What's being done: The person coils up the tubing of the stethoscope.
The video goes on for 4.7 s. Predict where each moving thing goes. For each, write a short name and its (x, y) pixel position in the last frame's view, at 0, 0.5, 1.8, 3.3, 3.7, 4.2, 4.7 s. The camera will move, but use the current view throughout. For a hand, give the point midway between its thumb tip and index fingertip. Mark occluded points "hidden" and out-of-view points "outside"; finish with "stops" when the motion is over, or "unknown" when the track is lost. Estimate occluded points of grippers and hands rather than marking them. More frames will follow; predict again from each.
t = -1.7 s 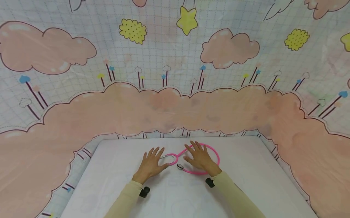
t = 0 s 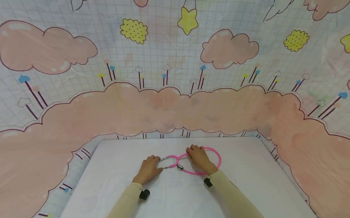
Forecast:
pink stethoscope: (183, 156) (182, 155) (184, 151) (185, 157) (188, 161) (190, 163) (187, 164)
left hand: (158, 164) (158, 165) (158, 160) (164, 166) (168, 170) stops
right hand: (184, 155) (183, 153) (190, 150) (189, 143) (184, 145) (179, 148) (172, 153)

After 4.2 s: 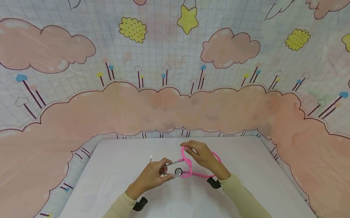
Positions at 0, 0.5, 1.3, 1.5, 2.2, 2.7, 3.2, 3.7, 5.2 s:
pink stethoscope: (189, 163) (187, 164) (186, 165) (185, 163) (175, 155) (170, 152) (167, 152) (167, 154) (178, 169)
left hand: (170, 171) (170, 169) (171, 164) (170, 162) (161, 153) (154, 148) (152, 147) (154, 149) (168, 167)
right hand: (178, 148) (172, 154) (171, 159) (172, 161) (172, 159) (174, 160) (176, 166) (175, 170) (176, 163)

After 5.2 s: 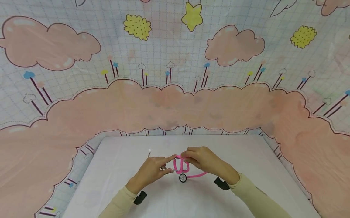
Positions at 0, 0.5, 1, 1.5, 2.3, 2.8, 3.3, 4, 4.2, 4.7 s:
pink stethoscope: (182, 166) (184, 172) (187, 173) (185, 166) (172, 149) (168, 144) (163, 140) (167, 145) (167, 146) (173, 151)
left hand: (171, 164) (175, 172) (176, 173) (174, 168) (163, 151) (158, 146) (154, 142) (157, 146) (159, 148) (164, 152)
right hand: (179, 160) (179, 162) (178, 158) (176, 155) (176, 155) (179, 159) (182, 163) (184, 167) stops

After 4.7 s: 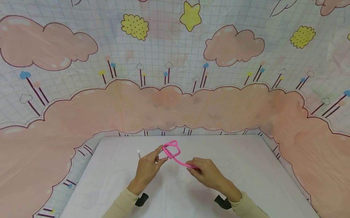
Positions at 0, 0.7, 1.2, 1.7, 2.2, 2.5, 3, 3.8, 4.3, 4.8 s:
pink stethoscope: (172, 152) (180, 162) (184, 170) (187, 173) (191, 176) (191, 177) (190, 173) (177, 157) (172, 153) (168, 151)
left hand: (162, 153) (171, 163) (175, 169) (179, 174) (182, 175) (182, 177) (182, 173) (169, 158) (164, 155) (159, 153)
right hand: (183, 168) (182, 166) (183, 163) (184, 163) (184, 165) (184, 165) (184, 159) (182, 158) (179, 162) (175, 166)

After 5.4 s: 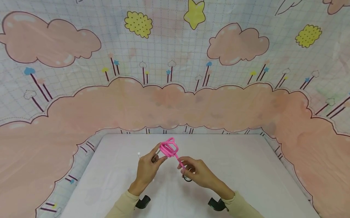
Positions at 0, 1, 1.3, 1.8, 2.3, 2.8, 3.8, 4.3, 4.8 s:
pink stethoscope: (169, 150) (172, 151) (173, 151) (175, 152) (175, 154) (176, 154) (177, 154) (177, 154) (178, 156)
left hand: (161, 151) (164, 152) (165, 152) (167, 154) (166, 155) (168, 156) (169, 156) (170, 156) (170, 158)
right hand: (175, 166) (174, 166) (176, 165) (178, 165) (178, 163) (178, 162) (180, 159) (180, 159) (179, 155)

